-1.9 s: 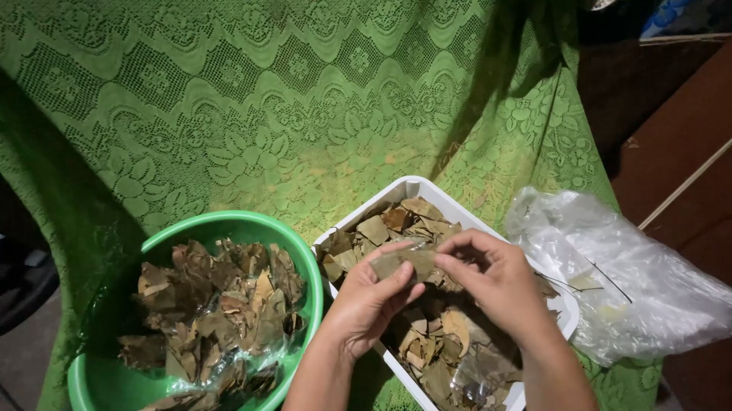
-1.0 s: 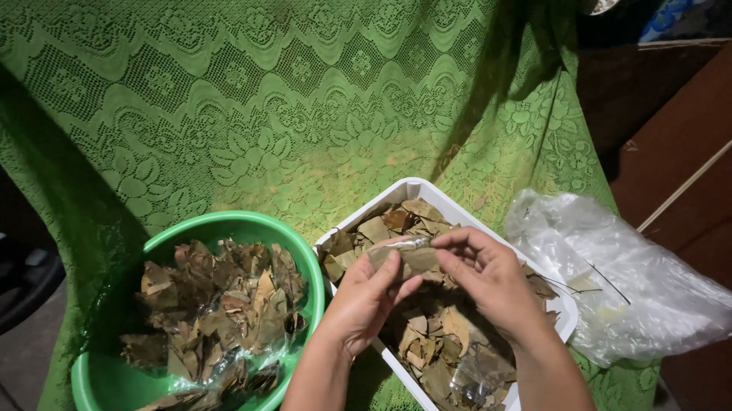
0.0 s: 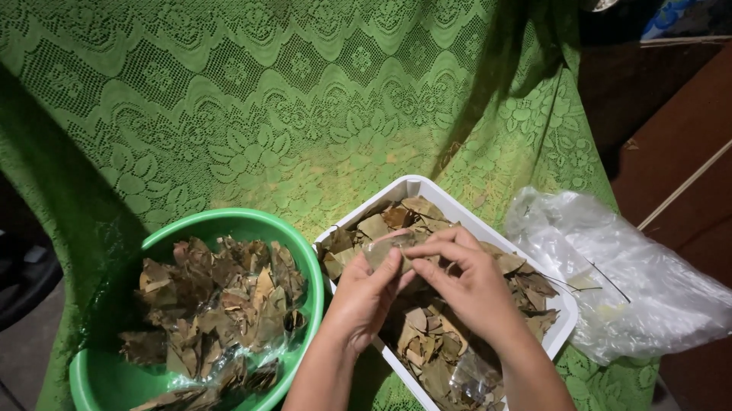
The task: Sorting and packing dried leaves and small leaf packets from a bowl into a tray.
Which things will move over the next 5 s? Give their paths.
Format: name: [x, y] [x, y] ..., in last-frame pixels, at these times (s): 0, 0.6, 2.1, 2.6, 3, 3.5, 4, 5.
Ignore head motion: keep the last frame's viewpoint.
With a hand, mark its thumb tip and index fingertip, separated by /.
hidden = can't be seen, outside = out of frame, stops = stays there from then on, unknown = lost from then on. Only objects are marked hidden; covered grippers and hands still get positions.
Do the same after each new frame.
small clear plastic packet of dried leaves: [391, 250] [378, 246] [395, 253] [396, 252] [399, 254] [396, 256] [374, 245] [385, 246]
small yellowish dried leaf: hidden hidden [431, 249] [422, 252] [419, 250] [413, 251] hidden hidden
left hand: [403, 253]/[406, 236] [384, 243]/[393, 240] [404, 256]/[403, 246] [403, 257]/[400, 243] [415, 261]/[416, 246] [415, 258]/[414, 246] [377, 245]/[377, 235] [391, 246]/[391, 236]
right hand: [415, 266]/[407, 254] [422, 342]/[404, 330] [448, 258]/[440, 246] [443, 248]/[436, 233] [422, 262]/[426, 241] [420, 266]/[434, 227] [449, 252]/[440, 236] [470, 251]/[463, 246]

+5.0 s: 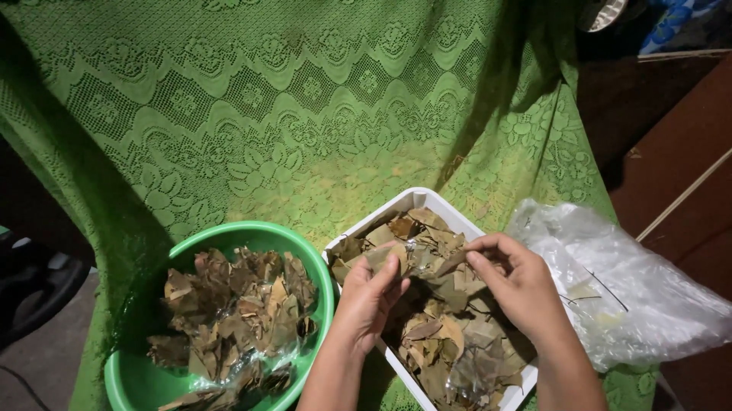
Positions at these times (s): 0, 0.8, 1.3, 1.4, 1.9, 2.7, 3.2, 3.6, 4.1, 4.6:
narrow brown dried leaf: [453, 261] [432, 255] [449, 244] [441, 249] [422, 260] hidden hidden hidden hidden hidden
left hand: [396, 257]/[396, 247] [405, 260]/[404, 257] [404, 259]/[405, 249] [405, 259]/[404, 252] [408, 264]/[407, 250] [383, 251]/[384, 243] [396, 257]/[395, 242] stops
right hand: [471, 262]/[465, 257] [454, 257]/[452, 252] [467, 249]/[472, 243] [460, 254]/[466, 247] [436, 259]/[439, 256] [444, 283]/[437, 273] [465, 256]/[463, 237] [460, 254]/[463, 251] [460, 253]/[466, 248] [470, 251]/[475, 246]

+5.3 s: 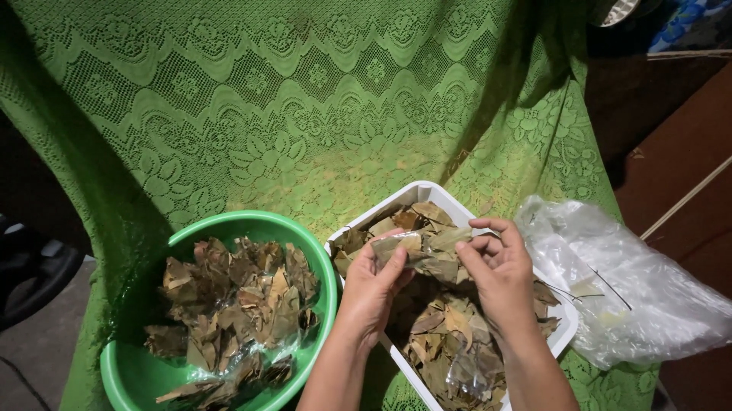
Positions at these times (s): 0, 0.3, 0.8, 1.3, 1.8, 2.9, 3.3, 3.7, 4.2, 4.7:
broad olive dried leaf: [451, 241] [449, 241] [440, 244] [439, 241] [445, 239] [449, 239] [452, 238] [453, 238] [432, 247] [424, 253]
right hand: [461, 248]/[471, 226] [461, 249]/[470, 226] [450, 252]/[458, 232] [449, 252]/[457, 234] [454, 247]/[461, 240] [463, 245]/[471, 237] [462, 245]/[469, 238] [465, 242]/[474, 230] [446, 256]/[450, 247] [437, 267]/[432, 260]

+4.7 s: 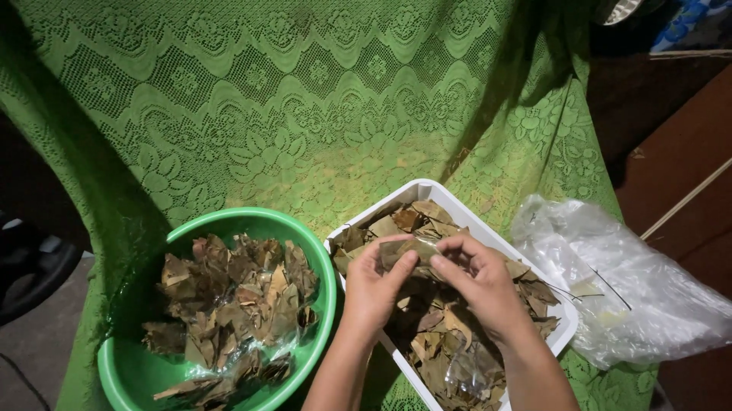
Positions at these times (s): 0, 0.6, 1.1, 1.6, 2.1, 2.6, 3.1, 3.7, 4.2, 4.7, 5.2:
small clear plastic packet of dried leaves: [408, 252] [413, 256] [412, 256] [397, 263] [227, 291] [247, 292] stops
small clear plastic packet: hidden hidden hidden hidden hidden [575, 227] [434, 263] [437, 270] [440, 256] [427, 254] [410, 252]
left hand: [415, 259]/[413, 243] [426, 262]/[420, 240] [425, 259]/[428, 250] [402, 272]/[408, 256] [214, 296]/[215, 275] [398, 245]/[382, 212] [423, 242]/[428, 239] [436, 250]/[428, 233] [430, 264]/[422, 247] [442, 284]/[421, 209] [396, 263]/[394, 243]
right hand: [436, 265]/[431, 258] [439, 249]/[429, 255] [431, 256]/[431, 250] [465, 262]/[454, 242] [559, 263]/[575, 247] [571, 217]/[571, 205] [438, 248]/[434, 245] [439, 253]/[440, 250] [451, 241]/[452, 238] [448, 239]/[426, 247] [435, 267]/[435, 255]

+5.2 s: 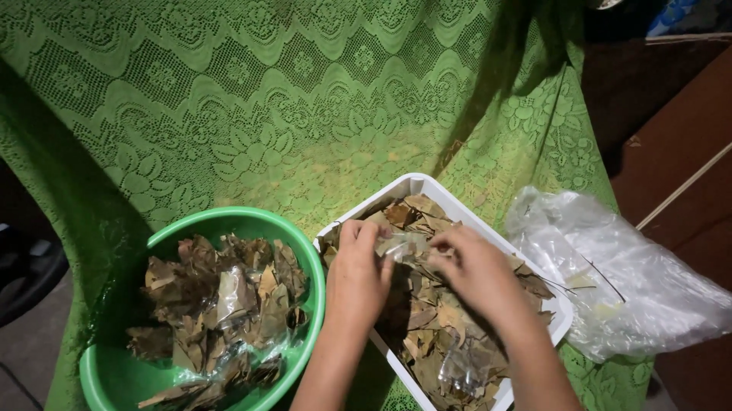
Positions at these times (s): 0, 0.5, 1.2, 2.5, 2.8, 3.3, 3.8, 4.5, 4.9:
small clear plastic packet: [403, 249] [404, 245] [404, 252] [419, 258] [411, 253] [412, 250] [414, 257] [384, 239] [399, 243]
grey-green dried leaf piece: hidden [453, 236] [415, 253] [418, 260] [411, 253] [411, 248] [409, 254] [376, 237] hidden
left hand: [388, 261]/[386, 240] [400, 259]/[390, 237] [394, 265]/[388, 245] [431, 317]/[409, 225] [259, 248]/[183, 204] [414, 253]/[362, 194] [411, 260]/[407, 251] [379, 238]/[377, 237] [386, 240]/[392, 242]
right hand: [428, 263]/[428, 251] [457, 247]/[465, 203] [426, 256]/[435, 246] [425, 255]/[428, 251] [424, 252]/[417, 236] [425, 253]/[423, 248] [429, 259]/[423, 246] [440, 288]/[425, 267] [461, 234]/[458, 218]

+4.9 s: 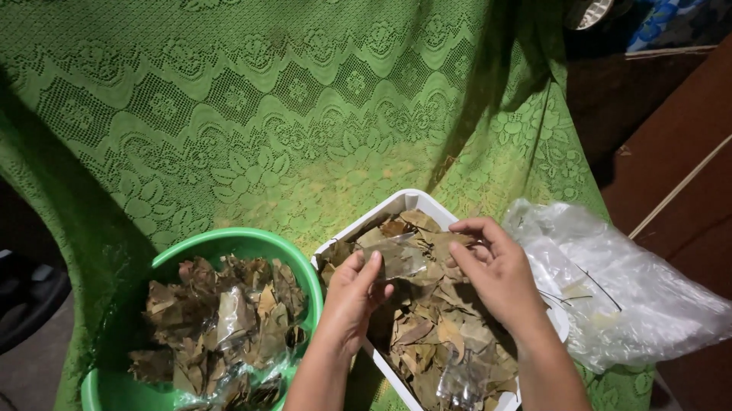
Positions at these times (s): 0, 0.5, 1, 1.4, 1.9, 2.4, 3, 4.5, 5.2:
small clear plastic packet: [395, 258] [407, 262] [406, 267] [407, 265] [404, 266] [378, 250] [382, 248] [389, 254] [404, 262]
olive-brown dried leaf: [448, 247] [428, 254] [421, 264] [415, 264] hidden hidden hidden hidden hidden
long tan dried leaf: hidden hidden hidden hidden hidden hidden [422, 274] [448, 239] [429, 252]
left hand: [381, 256]/[388, 258] [386, 259]/[393, 259] [397, 265]/[407, 263] [401, 269]/[411, 260] [408, 272]/[414, 261] [370, 246]/[372, 248] [379, 253]/[386, 247] [380, 254]/[384, 250] [396, 265]/[402, 261]
right hand: [454, 248]/[451, 233] [435, 260]/[434, 249] [433, 254]/[432, 251] [432, 255]/[427, 244] [419, 260]/[419, 240] [423, 279]/[411, 272] [440, 269]/[426, 267] [473, 236]/[479, 224] [443, 252]/[445, 244]

